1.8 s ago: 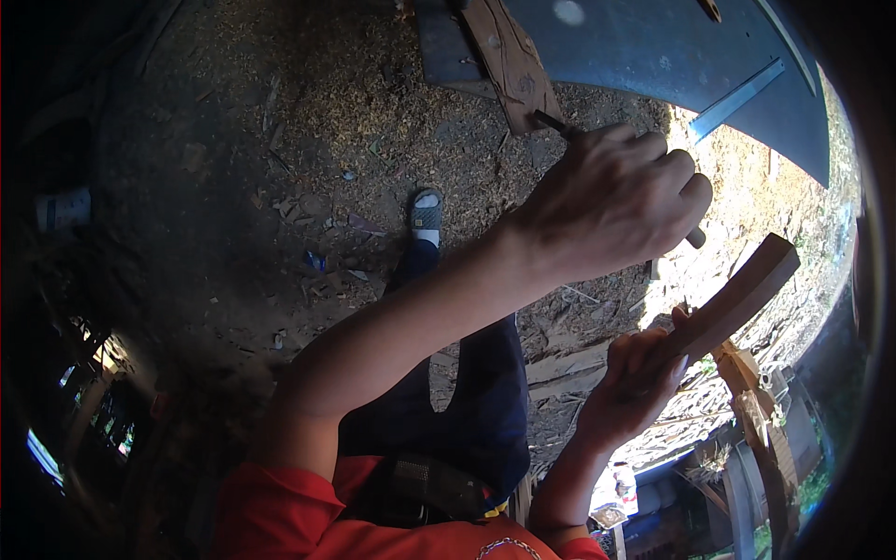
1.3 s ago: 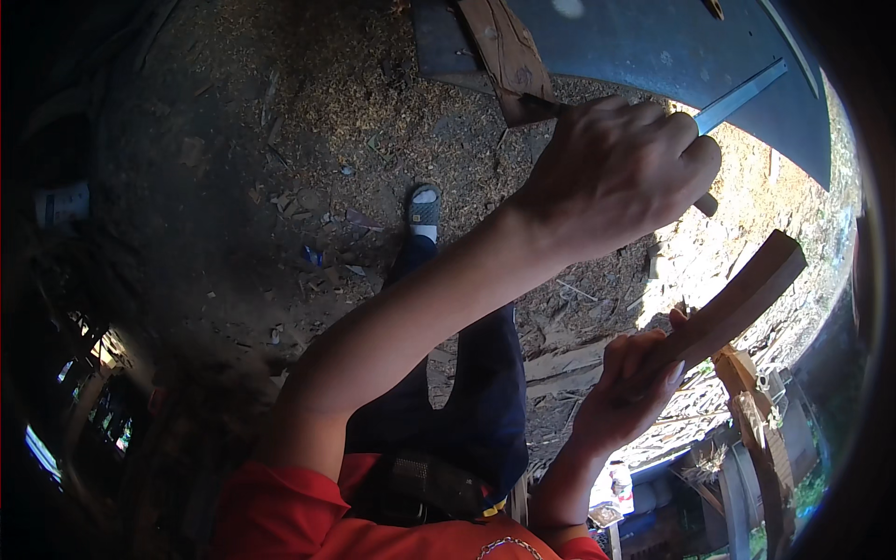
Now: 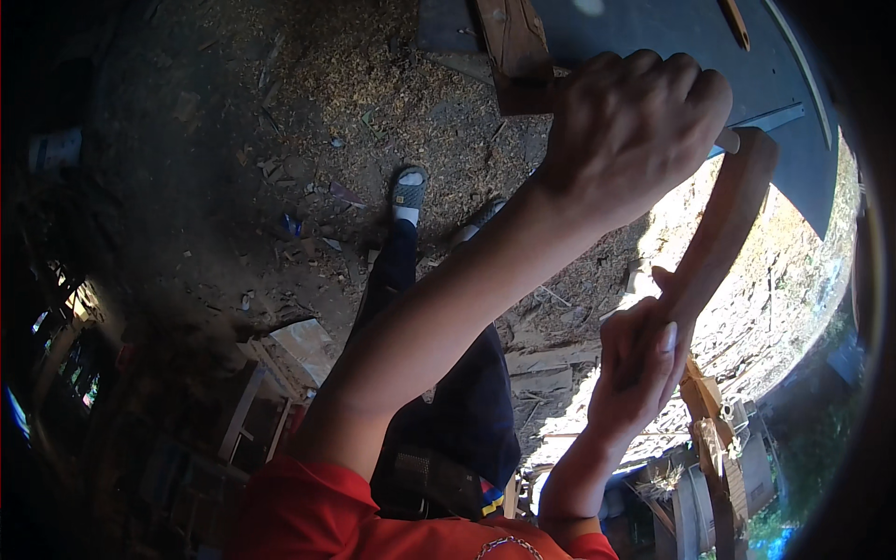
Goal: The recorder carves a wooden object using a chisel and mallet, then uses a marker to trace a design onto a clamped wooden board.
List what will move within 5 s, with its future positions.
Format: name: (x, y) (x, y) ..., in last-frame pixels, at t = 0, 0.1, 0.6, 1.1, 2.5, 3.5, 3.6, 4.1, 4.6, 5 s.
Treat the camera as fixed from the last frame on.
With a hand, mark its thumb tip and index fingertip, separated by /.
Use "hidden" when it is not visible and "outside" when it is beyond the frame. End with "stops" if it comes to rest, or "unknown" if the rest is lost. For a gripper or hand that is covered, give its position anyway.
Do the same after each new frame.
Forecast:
metal carving chisel: (637, 116) (635, 117) (611, 120) (585, 119) (551, 221) (547, 207) (548, 207) (557, 199) (605, 169) (628, 141)
wooden stick mallet: (711, 252) (757, 310) (742, 293) (718, 291) (608, 386) (508, 343) (508, 344) (519, 395) (622, 351) (694, 386)
left hand: (699, 103)/(682, 112) (694, 98)/(677, 108) (664, 116)/(669, 112) (653, 134)/(646, 138) (589, 298)/(578, 290) (596, 277)/(577, 267) (597, 276)/(577, 266) (627, 262)/(586, 253) (672, 215)/(663, 217) (697, 156)/(698, 162)
right hand: (684, 319)/(660, 268) (743, 359)/(713, 291) (718, 325)/(678, 265) (701, 338)/(670, 276) (541, 425)/(552, 362) (419, 376)/(459, 358) (416, 357)/(456, 339) (423, 331)/(449, 318) (556, 366)/(567, 328) (638, 376)/(621, 329)

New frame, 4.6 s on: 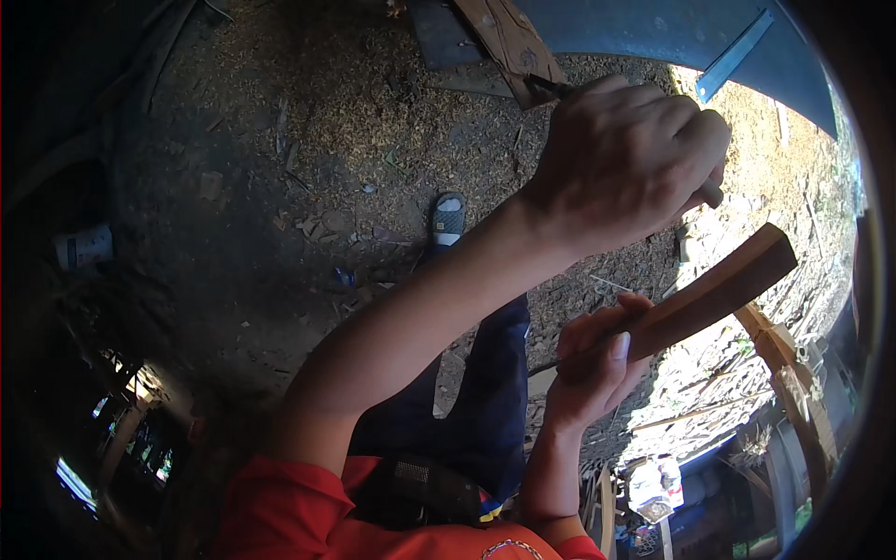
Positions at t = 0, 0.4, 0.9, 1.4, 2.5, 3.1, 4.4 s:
metal carving chisel: (627, 136) (638, 103) (630, 69) (621, 65) (622, 82) (626, 119) (695, 158)
wooden stick mallet: (693, 305) (767, 316) (728, 200) (756, 220) (780, 310) (785, 287) (775, 255)
left hand: (699, 159)/(692, 162) (700, 96)/(703, 100) (689, 62)/(688, 55) (686, 34)/(676, 49) (681, 81)/(683, 82) (710, 119)/(704, 122) (752, 167)/(761, 158)
right hand: (636, 336)/(636, 299) (713, 321)/(687, 284) (721, 275)/(690, 263) (727, 257)/(687, 253) (756, 314)/(725, 291) (767, 317)/(735, 286) (756, 302)/(723, 273)

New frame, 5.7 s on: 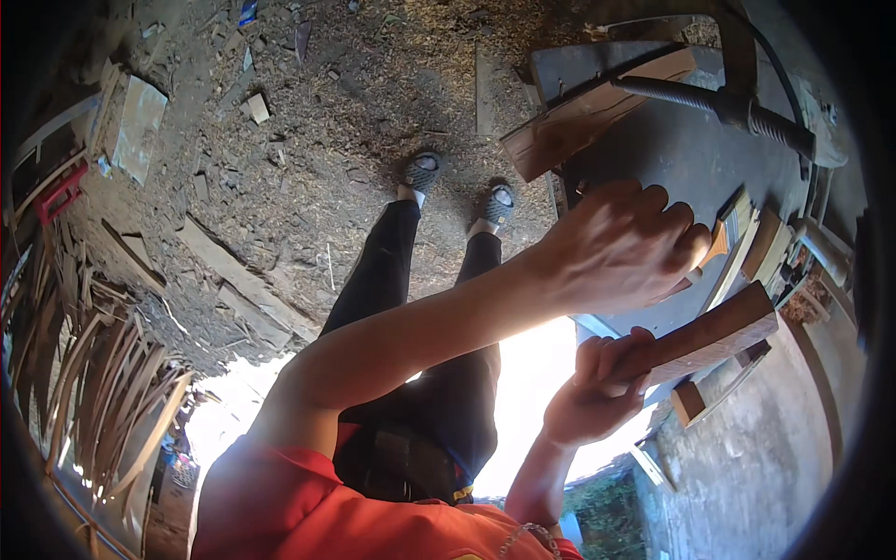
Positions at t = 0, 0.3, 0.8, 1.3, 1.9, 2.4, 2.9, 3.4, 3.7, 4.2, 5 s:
metal carving chisel: (637, 235) (643, 199) (637, 175) (641, 159) (637, 147) (635, 141) (632, 138) (625, 136) (621, 135) (620, 136) (630, 146)
wooden stick mallet: (693, 343) (706, 324) (714, 315) (693, 285) (756, 288) (771, 285) (742, 264) (703, 242) (763, 277) (738, 269) (750, 262)
left hand: (673, 263)/(670, 233) (687, 227)/(678, 206) (681, 198)/(665, 192) (680, 173)/(667, 171) (681, 154)/(667, 148) (678, 144)/(662, 135) (670, 142)/(656, 134) (666, 139)/(651, 129) (656, 121)/(651, 130) (651, 125)/(647, 133) (675, 145)/(664, 147)
right hand: (652, 372)/(634, 328) (677, 360)/(652, 315) (689, 352)/(666, 309) (686, 337)/(666, 285) (732, 324)/(712, 289) (771, 308)/(742, 270) (741, 297)/(706, 264) (735, 290)/(696, 260) (757, 296)/(721, 269) (746, 288)/(711, 260) (746, 295)/(715, 264)

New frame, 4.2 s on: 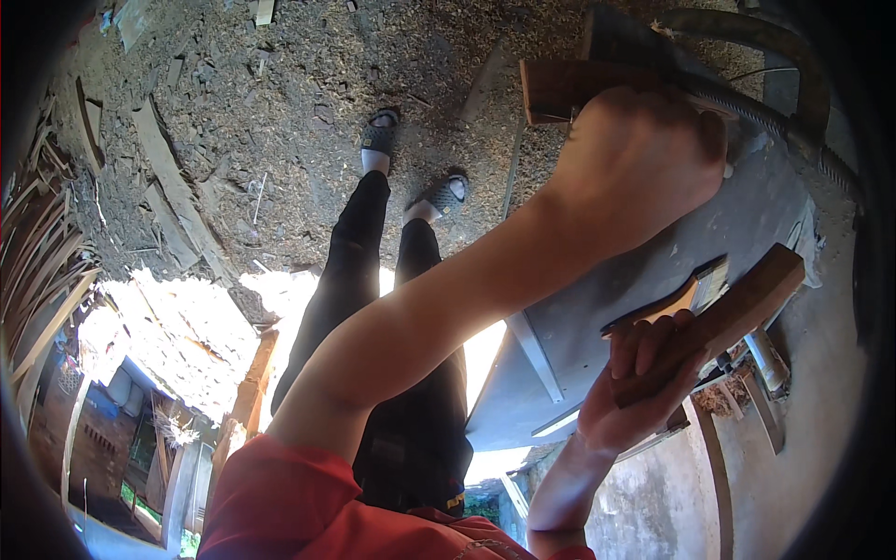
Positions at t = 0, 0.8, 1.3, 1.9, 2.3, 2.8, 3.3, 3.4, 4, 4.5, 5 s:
metal carving chisel: (644, 140) (651, 154) (676, 162) (671, 144) (665, 139) (657, 136) (652, 134) (652, 136) (645, 133) (665, 163) (668, 152)
wooden stick mallet: (714, 328) (726, 326) (723, 332) (714, 298) (773, 336) (748, 296) (725, 289) (741, 335) (713, 293) (737, 336) (758, 380)
left hand: (681, 144)/(675, 148) (697, 174)/(690, 168) (707, 186)/(695, 182) (713, 169)/(711, 153) (701, 162)/(695, 148) (699, 149)/(690, 143) (692, 154)/(684, 142) (693, 144)/(691, 142) (690, 149)/(682, 140) (699, 191)/(689, 180) (709, 180)/(703, 165)
right hand: (716, 351)/(688, 310) (713, 358)/(686, 317) (701, 371)/(676, 330) (730, 370)/(709, 301) (756, 367)/(738, 314) (745, 350)/(710, 309) (723, 345)/(679, 300) (726, 345)/(685, 295) (695, 354)/(662, 299) (719, 381)/(693, 317) (731, 436)/(735, 354)

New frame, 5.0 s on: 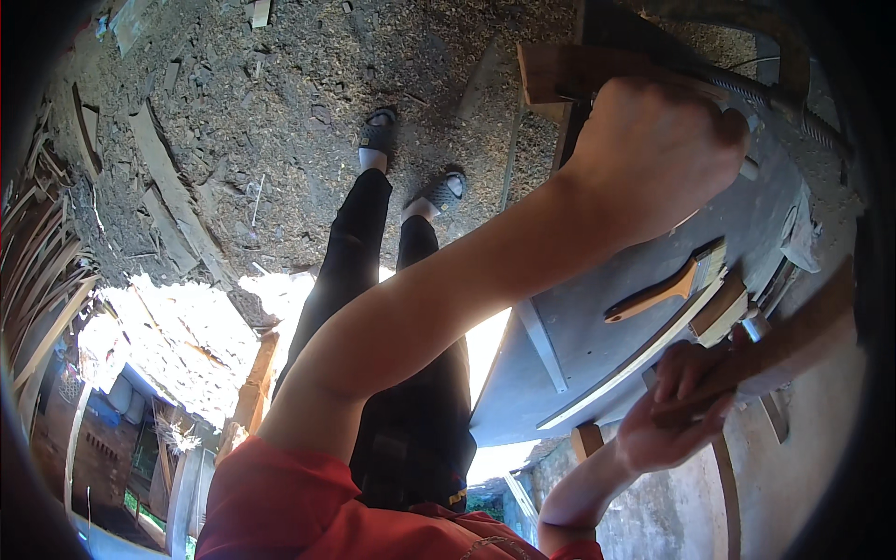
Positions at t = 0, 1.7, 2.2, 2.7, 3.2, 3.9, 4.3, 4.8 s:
metal carving chisel: (661, 132) (634, 127) (618, 119) (628, 138) (655, 129) (638, 125) (633, 131) (632, 142)
wooden stick mallet: (763, 353) (723, 278) (731, 308) (720, 296) (762, 339) (753, 343) (681, 273) (739, 328)
left hand: (702, 157)/(695, 143) (686, 140)/(683, 130) (671, 123)/(664, 122) (688, 158)/(682, 149) (702, 155)/(695, 141) (689, 142)/(680, 134) (683, 147)/(677, 138) (684, 156)/(676, 158)
right hand: (741, 410)/(738, 329) (710, 325)/(682, 265) (729, 351)/(707, 291) (692, 341)/(681, 284) (733, 381)/(725, 317) (740, 350)/(711, 304) (664, 326)/(625, 294) (729, 357)/(705, 314)

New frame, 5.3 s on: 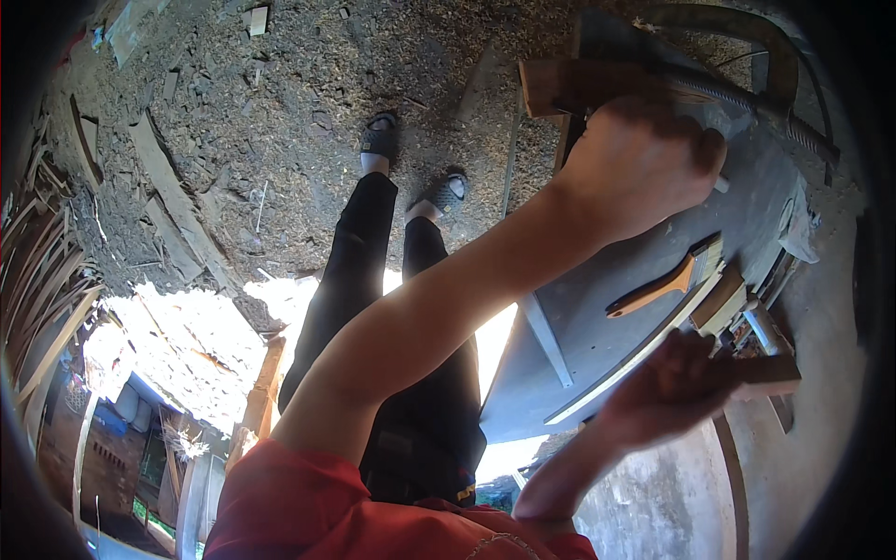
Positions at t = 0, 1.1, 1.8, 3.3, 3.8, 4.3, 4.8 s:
metal carving chisel: (644, 146) (629, 139) (632, 150) (616, 135) (602, 139) (658, 160) (641, 169)
wooden stick mallet: (739, 375) (674, 276) (679, 281) (731, 334) (712, 297) (711, 318) (713, 340)
left hand: (687, 155)/(678, 160) (678, 144)/(672, 148) (686, 163)/(677, 165) (654, 158)/(652, 158) (657, 162)/(662, 156) (709, 196)/(707, 170) (670, 195)/(669, 183)
right hand: (744, 373)/(727, 323) (653, 335)/(618, 309) (712, 347)/(689, 317) (706, 347)/(677, 312) (672, 349)/(644, 317) (692, 347)/(667, 321) (704, 366)/(683, 329)

